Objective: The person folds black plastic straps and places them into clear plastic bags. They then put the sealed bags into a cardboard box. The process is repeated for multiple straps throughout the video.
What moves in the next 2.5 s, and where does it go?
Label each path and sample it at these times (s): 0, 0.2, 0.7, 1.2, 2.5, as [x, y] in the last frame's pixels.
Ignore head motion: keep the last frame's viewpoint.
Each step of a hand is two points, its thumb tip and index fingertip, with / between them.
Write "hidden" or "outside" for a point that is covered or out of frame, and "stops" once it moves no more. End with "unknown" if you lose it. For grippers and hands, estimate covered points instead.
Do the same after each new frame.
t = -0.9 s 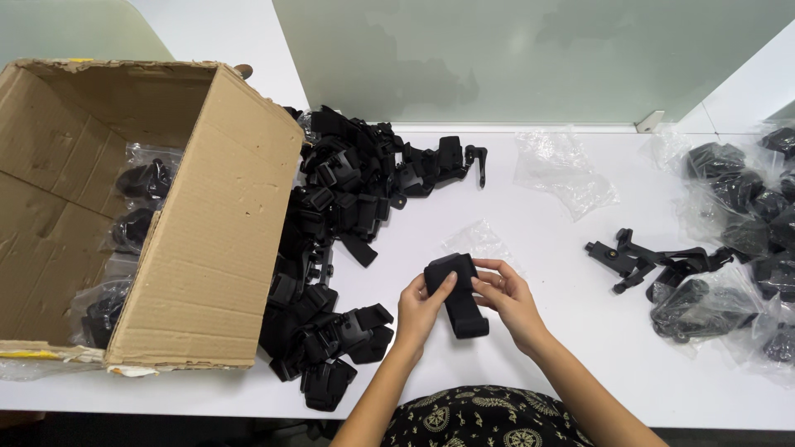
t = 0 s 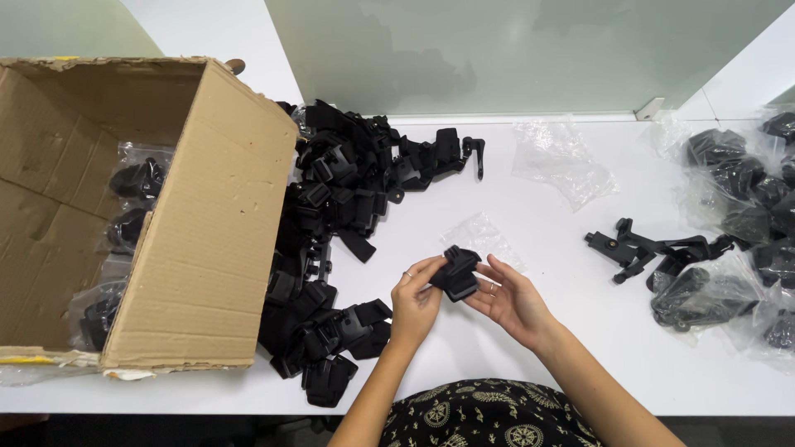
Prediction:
black strap with plastic mount: [456, 273] [459, 275] [462, 282] [471, 296] [500, 317]
small clear plastic bag: [482, 245] [482, 245] [482, 245] [482, 245] [446, 277]
left hand: [437, 287]/[446, 256] [441, 291]/[448, 260] [453, 273]/[448, 264] [477, 299]/[466, 282] [479, 341]/[469, 249]
right hand: [494, 259]/[470, 268] [480, 271]/[467, 268] [482, 289]/[479, 272] [496, 277]/[474, 285] [492, 321]/[472, 295]

